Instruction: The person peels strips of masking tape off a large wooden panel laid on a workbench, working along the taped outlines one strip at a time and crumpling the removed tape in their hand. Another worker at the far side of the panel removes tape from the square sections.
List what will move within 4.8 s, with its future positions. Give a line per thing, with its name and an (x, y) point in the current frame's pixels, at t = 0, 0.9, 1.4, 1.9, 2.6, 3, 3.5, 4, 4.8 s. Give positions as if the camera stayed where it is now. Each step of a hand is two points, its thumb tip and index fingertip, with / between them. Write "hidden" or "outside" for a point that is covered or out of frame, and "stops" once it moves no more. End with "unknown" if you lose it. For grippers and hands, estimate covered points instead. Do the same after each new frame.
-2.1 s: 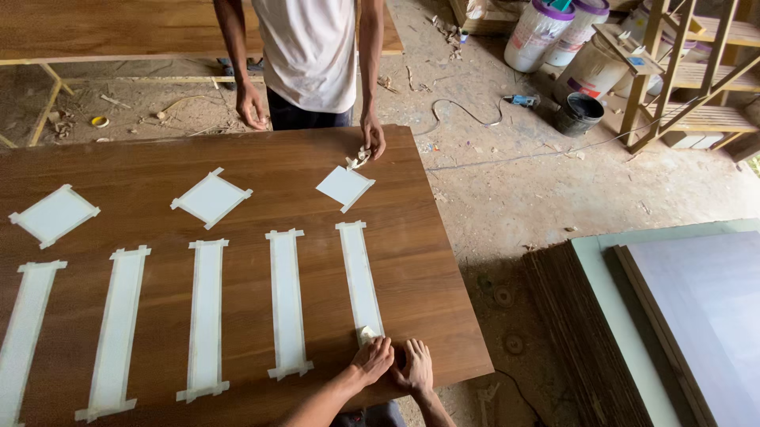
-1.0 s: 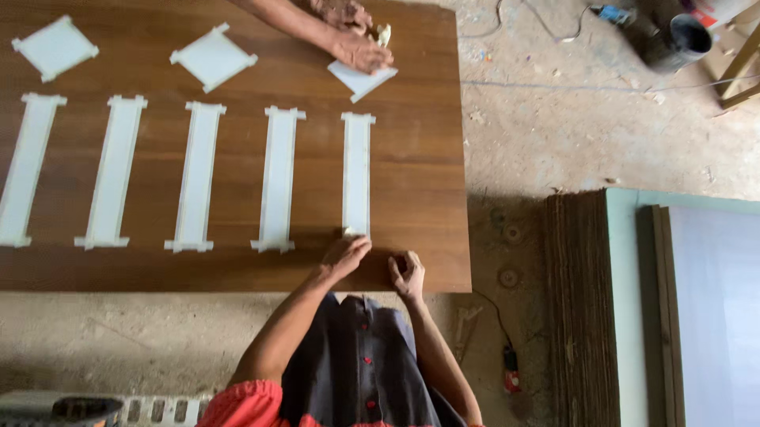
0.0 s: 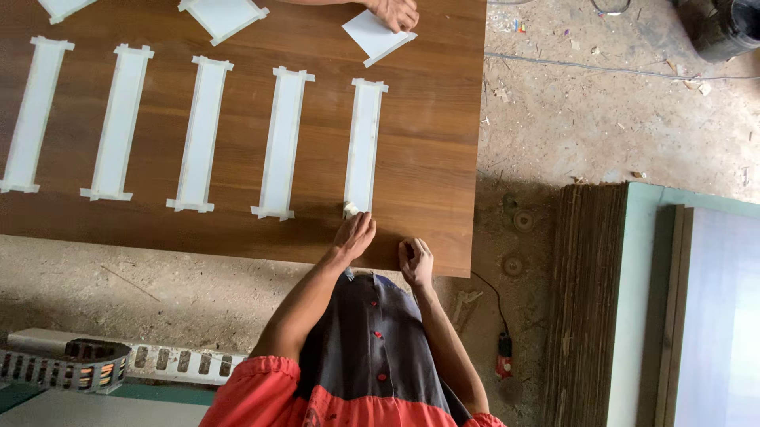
masking tape strip with crumpled end: (350, 210) (349, 207) (350, 190) (341, 201) (335, 190) stops
left hand: (372, 224)/(374, 213) (376, 220)/(370, 214) (372, 200)/(368, 199) (339, 193)/(336, 188) (349, 217)/(330, 179) (348, 218)/(317, 181) stops
right hand: (402, 241)/(404, 241) (399, 239)/(404, 241) (367, 230)/(374, 217) (362, 217)/(364, 214) (366, 193)/(370, 197) (368, 196)/(373, 198) (378, 189)/(376, 196) (376, 192)/(377, 200) (376, 202)/(376, 203)

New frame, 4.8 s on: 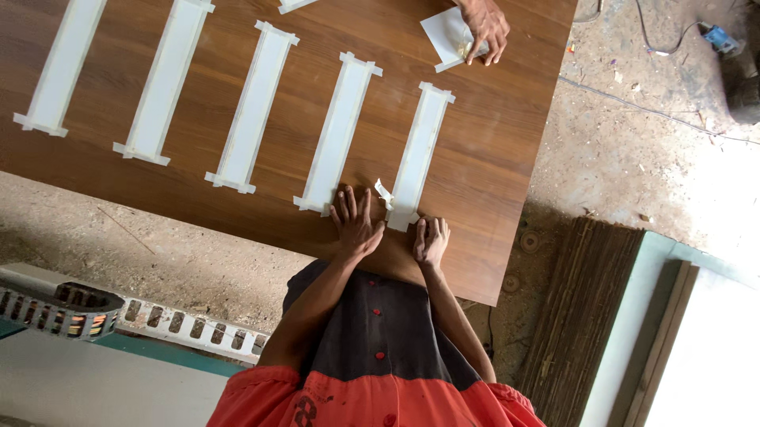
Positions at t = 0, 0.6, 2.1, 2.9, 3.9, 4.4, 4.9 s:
cream masking tape strip: (431, 159) (431, 159) (431, 159) (431, 159) (413, 215) stops
left hand: (387, 220)/(367, 185) (388, 220)/(374, 184) (391, 202)/(393, 198) (393, 204)/(395, 207) (399, 213)/(399, 197) (391, 201)/(396, 199) (397, 201)/(397, 197)
right hand: (421, 217)/(421, 217) (418, 212)/(420, 215) (420, 210)/(422, 214) (420, 209)/(423, 214) (403, 218)/(417, 207) (404, 217)/(413, 214) (407, 205)/(417, 207)

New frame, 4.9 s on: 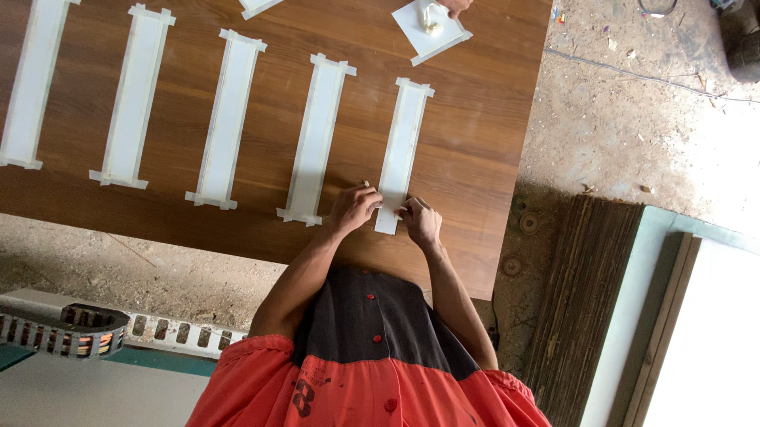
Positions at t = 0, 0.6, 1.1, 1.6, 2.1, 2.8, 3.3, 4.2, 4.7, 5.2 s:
masking tape strip with crumpled end: (367, 186) (366, 185) (377, 203) hidden hidden hidden (375, 190) stops
cream masking tape strip: (398, 211) (400, 208) (402, 207) (401, 203) (403, 194) (405, 180) (408, 189) (408, 187) (405, 180) (411, 162)
left hand: (383, 202)/(383, 199) (381, 196)/(383, 197) (386, 214)/(383, 198) (385, 198)/(386, 197) (384, 185)/(388, 186) (411, 200)/(413, 163) (408, 174)/(414, 171) (411, 195)/(416, 156) (415, 181)/(420, 165) (407, 162)/(411, 160)
right hand: (394, 206)/(404, 206) (397, 197)/(406, 201) (399, 196)/(408, 200) (399, 192)/(405, 193) (400, 178)/(411, 182) (404, 171)/(406, 180) (421, 170)/(412, 183) (406, 173)/(409, 171) (406, 172)/(409, 172) (394, 187)/(412, 174)

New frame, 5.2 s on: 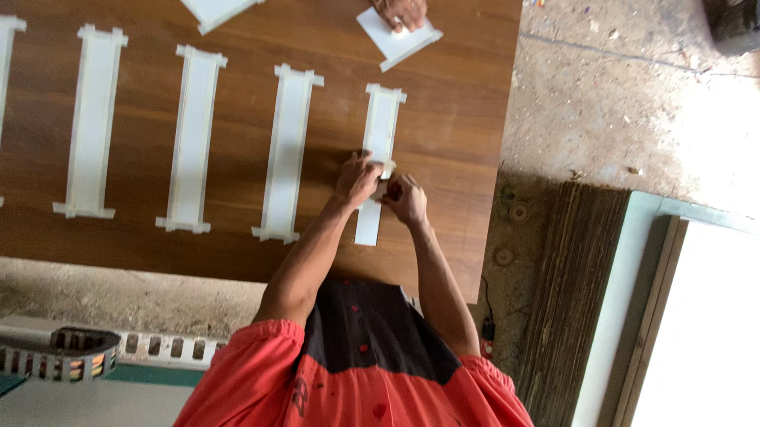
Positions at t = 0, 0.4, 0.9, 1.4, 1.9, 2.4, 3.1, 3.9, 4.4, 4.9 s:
cream masking tape strip: (386, 173) (388, 165) (380, 182) (381, 174) (392, 163) (390, 150) (397, 141) (396, 129) (391, 121) (394, 114)
left hand: (382, 173)/(385, 171) (382, 164)/(382, 166) (386, 187)/(386, 166) (378, 177)/(384, 171) (380, 173)/(388, 160) (385, 158)/(379, 154) (389, 163)/(388, 138) (381, 144)/(384, 141) (393, 130)/(385, 127) (392, 136)/(387, 119)
right hand: (370, 200)/(388, 185) (370, 183)/(386, 172) (386, 174)/(387, 168) (389, 174)/(392, 171) (383, 184)/(391, 176) (385, 169)/(393, 161) (390, 151)/(392, 148) (381, 160)/(393, 139) (389, 134)/(396, 129) (391, 123)/(399, 122)

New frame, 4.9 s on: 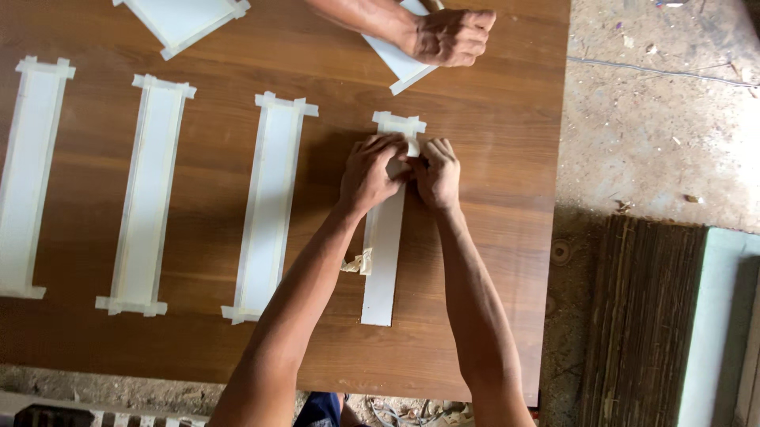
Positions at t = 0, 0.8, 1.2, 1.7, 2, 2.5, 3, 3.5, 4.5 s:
cream masking tape strip: (411, 147) (409, 126) (400, 122) (419, 113) (424, 119) (415, 103) (413, 103) (413, 103) (390, 105)
left hand: (408, 174)/(402, 153) (403, 144)/(405, 131) (415, 136)/(400, 131) (413, 142)/(412, 107) (405, 132)/(413, 116) (411, 116)/(413, 106) (408, 111)/(406, 106) (410, 124)/(411, 87) (388, 103)/(387, 91)
right hand: (407, 158)/(417, 157) (410, 165)/(423, 130) (409, 143)/(412, 132) (413, 120)/(428, 122) (415, 126)/(423, 127) (413, 127)/(425, 112) (416, 117)/(420, 112) (415, 116)/(424, 115) (421, 132)/(422, 126)

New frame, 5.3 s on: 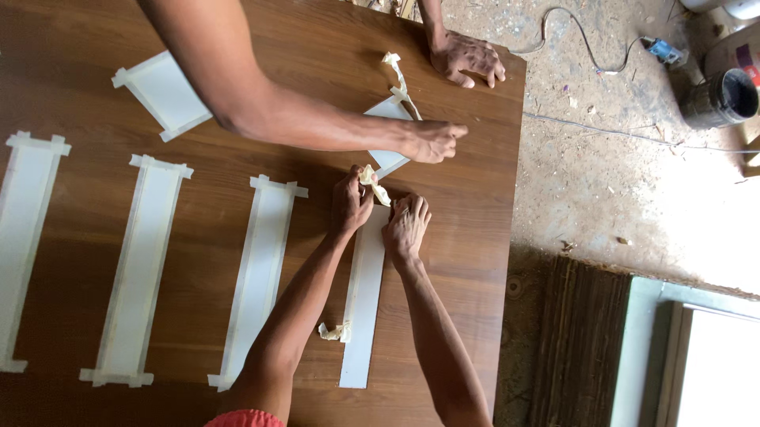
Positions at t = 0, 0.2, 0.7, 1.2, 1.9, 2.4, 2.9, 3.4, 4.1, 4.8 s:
cream masking tape strip: (374, 184) (376, 184) (375, 186) (355, 214) (350, 217) (165, 312) (173, 305) stops
left hand: (374, 178)/(366, 174) (375, 178)/(368, 173) (374, 180)/(365, 174) (352, 206)/(354, 200) (350, 210)/(351, 201) (170, 300)/(128, 297) (171, 297)/(141, 292) (174, 295)/(140, 291) stops
right hand: (398, 208)/(400, 204) (401, 213)/(400, 207) (400, 208)/(398, 208) (419, 192)/(421, 192) (413, 191)/(416, 191) (375, 202)/(378, 188) (370, 194)/(375, 195) (376, 198)/(377, 191) stops

